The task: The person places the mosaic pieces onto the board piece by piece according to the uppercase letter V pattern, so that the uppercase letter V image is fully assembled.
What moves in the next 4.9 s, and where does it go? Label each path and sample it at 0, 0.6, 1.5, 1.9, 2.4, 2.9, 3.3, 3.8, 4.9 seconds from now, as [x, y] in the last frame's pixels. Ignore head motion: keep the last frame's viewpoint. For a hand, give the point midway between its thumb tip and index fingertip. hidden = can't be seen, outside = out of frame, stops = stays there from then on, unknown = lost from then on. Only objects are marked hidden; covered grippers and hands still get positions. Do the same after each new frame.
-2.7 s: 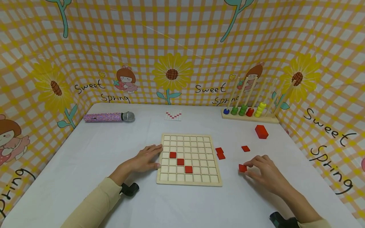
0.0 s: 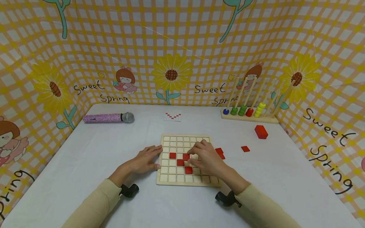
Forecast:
red square mosaic tile: [186, 157] [179, 154] [172, 150] [171, 149] [168, 148] [167, 149] stops
right hand: [198, 158] [190, 154] [184, 149] [182, 149] [180, 148] [179, 148] [178, 148] [178, 149] [184, 146]

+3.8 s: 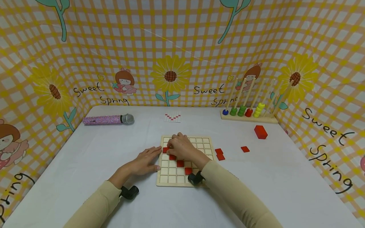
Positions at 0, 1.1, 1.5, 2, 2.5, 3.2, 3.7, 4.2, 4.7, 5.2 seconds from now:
right hand: [178, 150] [184, 146] [193, 147] [203, 148] [216, 147] [234, 148] [244, 148] [250, 149] [252, 150] [254, 150]

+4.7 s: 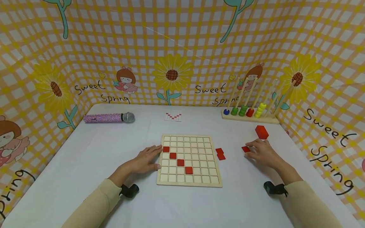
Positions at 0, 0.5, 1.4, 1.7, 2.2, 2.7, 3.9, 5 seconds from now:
red square mosaic tile: [246, 149] [246, 149] [246, 151] [246, 150] [243, 150] [236, 153] [216, 161] [203, 163]
right hand: [253, 150] [254, 150] [257, 151] [257, 152] [254, 151] [247, 154] [227, 161] [214, 163]

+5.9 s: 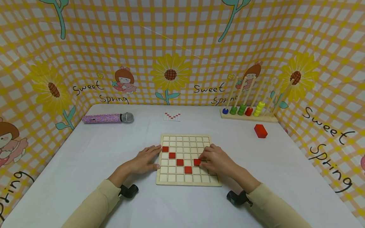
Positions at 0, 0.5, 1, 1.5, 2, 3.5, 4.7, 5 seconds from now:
right hand: [209, 162] [207, 161] [206, 162] [207, 162] [211, 159] [227, 157] [232, 159] [233, 158]

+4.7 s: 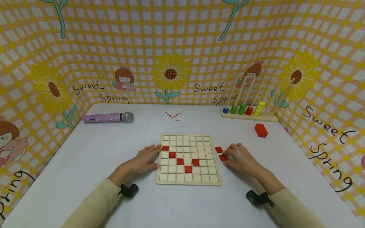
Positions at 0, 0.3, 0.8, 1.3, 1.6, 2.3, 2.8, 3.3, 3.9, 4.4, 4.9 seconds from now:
red square mosaic tile: [223, 158] [223, 158] [222, 158] [222, 159] [220, 159] [214, 158] [209, 157] [206, 156] [203, 155] stops
right hand: [232, 158] [233, 158] [234, 158] [233, 159] [231, 159] [225, 159] [220, 157] [217, 156] [214, 156] stops

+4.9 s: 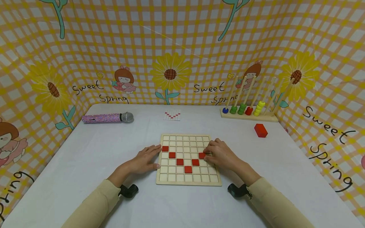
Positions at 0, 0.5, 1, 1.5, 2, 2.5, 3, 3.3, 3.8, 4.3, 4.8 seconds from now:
right hand: [213, 155] [213, 155] [216, 153] [221, 150] [225, 150] [226, 150] [228, 150] [230, 150] [231, 151] [230, 150] [227, 149]

